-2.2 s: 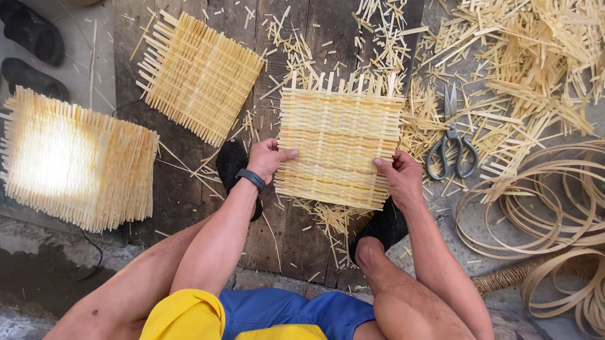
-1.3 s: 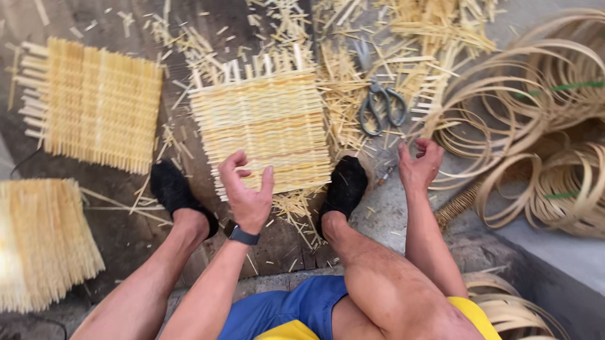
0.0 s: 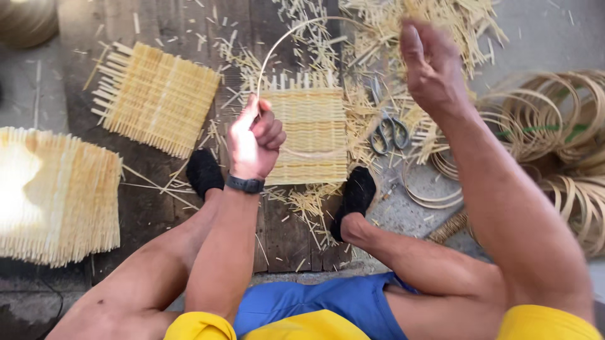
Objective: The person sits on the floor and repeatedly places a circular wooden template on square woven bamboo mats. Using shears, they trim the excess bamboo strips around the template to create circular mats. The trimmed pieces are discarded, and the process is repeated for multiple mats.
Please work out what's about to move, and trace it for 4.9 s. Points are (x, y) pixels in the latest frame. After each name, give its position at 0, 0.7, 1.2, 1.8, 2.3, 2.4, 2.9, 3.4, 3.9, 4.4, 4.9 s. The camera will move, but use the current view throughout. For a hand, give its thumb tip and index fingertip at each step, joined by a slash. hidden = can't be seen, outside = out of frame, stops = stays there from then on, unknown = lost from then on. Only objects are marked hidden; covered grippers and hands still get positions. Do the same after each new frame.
bamboo hoop: (326, 87) (296, 133) (277, 108) (292, 129) (296, 134) (296, 135) (293, 135) (290, 134) (282, 134) (285, 123) (289, 118)
left hand: (249, 99)/(263, 110) (242, 98)/(259, 111) (218, 95)/(230, 109) (259, 135)/(253, 128) (258, 142)/(252, 136) (258, 142)/(250, 137) (258, 144)/(251, 138) (256, 143)/(251, 139) (259, 132)/(250, 123) (287, 98)/(283, 92) (290, 94)/(283, 105)
right hand: (400, 31)/(394, 26) (363, 86)/(345, 105) (356, 106)/(342, 131) (334, 128)/(340, 125) (334, 132)/(341, 128) (335, 132)/(341, 129) (333, 130)/(339, 129) (331, 129)/(335, 129) (293, 153)/(305, 117) (275, 178)/(270, 146) (297, 97)/(296, 96)

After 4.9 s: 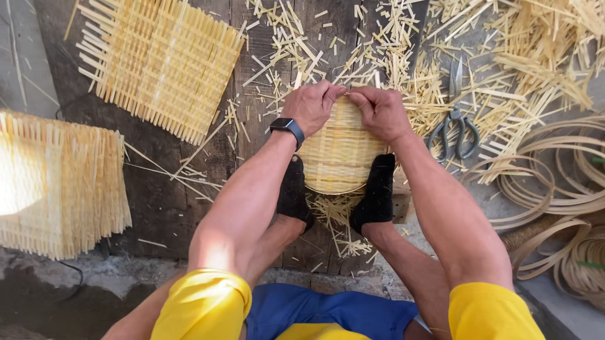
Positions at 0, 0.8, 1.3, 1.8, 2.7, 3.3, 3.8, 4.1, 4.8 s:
woven bamboo mat: (340, 146) (338, 148) (330, 159) (354, 138) (323, 124) (287, 104) (347, 122) (329, 174) (329, 174)
bamboo hoop: (340, 144) (338, 148) (330, 159) (353, 142) (327, 127) (288, 100) (350, 122) (331, 177) (329, 177)
round wooden template with handle: hidden hidden hidden (351, 133) (329, 118) (280, 91) (349, 115) (331, 171) (332, 173)
metal shears: (455, 113) (455, 113) (455, 113) (455, 113) (455, 113) (455, 113) (455, 113) (435, 134) (453, 223)
left hand: (342, 91)/(329, 99) (323, 93)/(306, 113) (337, 127)/(307, 123) (345, 172)/(345, 165) (352, 141)/(309, 93) (300, 119)/(192, 53) (370, 151)/(310, 82) (349, 196)/(329, 147) (349, 189)/(338, 150)
right hand: (351, 97)/(349, 92) (370, 98)/(370, 122) (398, 152)/(380, 160) (580, 177)/(580, 168) (390, 245)/(385, 243) (396, 261)/(391, 258) (438, 238)/(432, 234) (423, 180)/(433, 172) (457, 239)/(455, 226)

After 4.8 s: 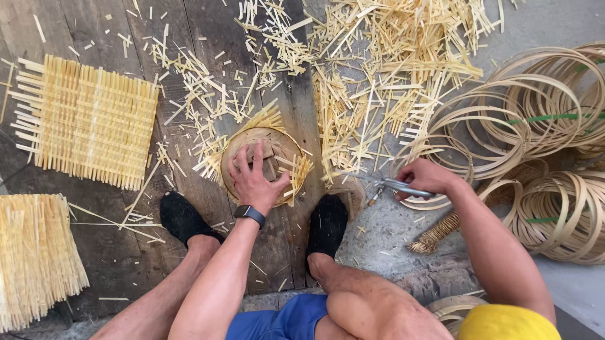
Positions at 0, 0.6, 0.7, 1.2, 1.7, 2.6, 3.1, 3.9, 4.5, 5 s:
woven bamboo mat: (261, 163) (266, 161) (275, 153) (284, 149) (284, 152) (281, 162) (281, 160) (281, 160) (273, 157) (284, 159)
bamboo hoop: (261, 166) (266, 164) (275, 155) (284, 151) (284, 153) (281, 162) (281, 160) (281, 160) (273, 157) (284, 159)
round wooden template with handle: (263, 162) (266, 161) (276, 153) (283, 150) (283, 150) (282, 159) (282, 159) (283, 160) (276, 157) (285, 159)
metal shears: (395, 185) (401, 101) (391, 149) (350, 150) (349, 136) (338, 135) (336, 133) (334, 134) (332, 135) (330, 137)
left hand: (285, 174)/(260, 140) (295, 178)/(252, 145) (302, 175)/(264, 135) (306, 174)/(279, 130) (300, 180)/(288, 133) (310, 169)/(276, 134) (301, 182)/(296, 142) (292, 188)/(276, 139) (300, 182)/(263, 139) (307, 184)/(278, 142)
right hand: (399, 199)/(399, 188) (388, 121)/(403, 125) (374, 147)/(387, 151) (357, 162)/(369, 157) (359, 144)/(371, 135) (354, 139)/(361, 129) (346, 137)/(360, 127) (355, 136)/(358, 132) (349, 139)/(357, 133) (341, 150)/(357, 138)

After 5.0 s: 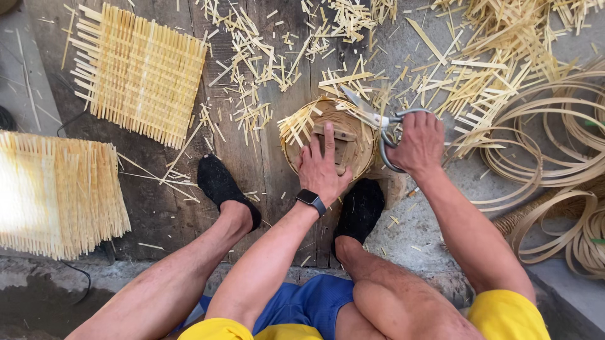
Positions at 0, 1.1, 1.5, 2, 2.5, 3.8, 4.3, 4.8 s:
woven bamboo mat: (328, 140) (321, 139) (315, 138) (317, 142) (312, 132) (320, 157) (328, 158) (325, 160)
bamboo hoop: (328, 140) (321, 139) (315, 138) (317, 142) (312, 132) (320, 157) (328, 158) (325, 160)
round wooden template with handle: (329, 140) (321, 139) (315, 137) (317, 142) (312, 132) (324, 160) stops
metal shears: (381, 121) (377, 114) (368, 112) (365, 111) (457, 76) (435, 54) (423, 92) (423, 92)
left hand: (349, 170)/(325, 122) (324, 176)/(335, 127) (333, 162)/(327, 131) (324, 176)/(333, 146) (330, 154)/(321, 127) (317, 144)/(291, 120) (335, 120)/(329, 114) (290, 126)/(288, 125)
right hand: (391, 138)/(411, 126) (397, 124)/(407, 114) (387, 118)/(395, 107) (380, 129)/(394, 106) (453, 96)/(477, 102) (410, 70)/(428, 89) (356, 148)/(361, 146) (359, 160)/(371, 156)

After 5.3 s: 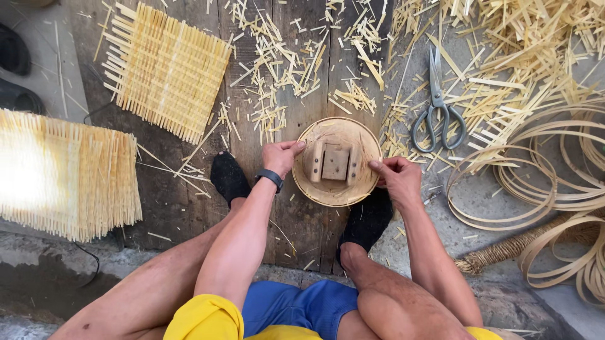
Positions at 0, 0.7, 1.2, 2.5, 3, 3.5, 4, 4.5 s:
woven bamboo mat: (337, 161) (339, 141) (331, 139) (340, 143) (323, 153) hidden hidden hidden
bamboo hoop: (337, 161) (339, 141) (331, 139) (340, 143) (323, 153) hidden hidden hidden
round wooden template with handle: (336, 161) (337, 141) (335, 139) (363, 160) (408, 159) (388, 164) (319, 137) (322, 137)
left hand: (302, 142)/(297, 140) (315, 172)/(317, 166) (311, 170)/(307, 156) (314, 134)/(326, 128) (289, 161)/(291, 161) (312, 92)/(314, 108) (288, 114)/(286, 106) (210, 113)/(190, 100)
right hand: (373, 163)/(379, 165) (364, 168)/(362, 166) (373, 156)/(371, 157) (369, 172)/(362, 150) (431, 182)/(419, 155) (410, 183)/(400, 158) (354, 148)/(345, 146) (360, 174)/(354, 172)

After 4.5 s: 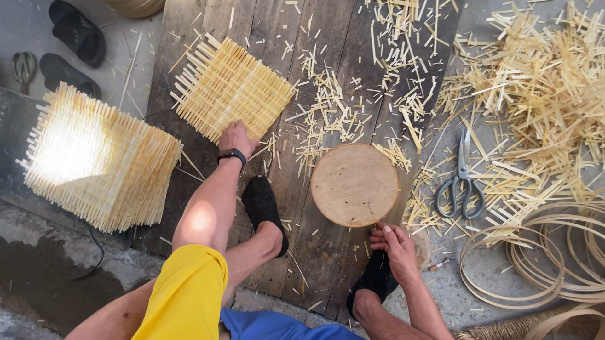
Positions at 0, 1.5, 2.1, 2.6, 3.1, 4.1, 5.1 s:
woven bamboo mat: (235, 93) (367, 182) (370, 176) (377, 179) stops
bamboo hoop: (511, 267) (511, 267) (511, 267) (552, 279) (419, 221) (384, 204) (372, 170)
left hand: (257, 142)/(241, 127) (322, 176)/(316, 166) (324, 175)/(314, 163) (313, 149)/(287, 133) (383, 158)/(386, 170) (339, 153)/(332, 171) (332, 160)/(327, 155)
right hand: (386, 227)/(378, 224) (399, 196)/(405, 190) (470, 228)/(488, 233) (512, 266)/(517, 269) (474, 299)/(500, 261) (460, 183)/(452, 206) (417, 184)/(423, 180)

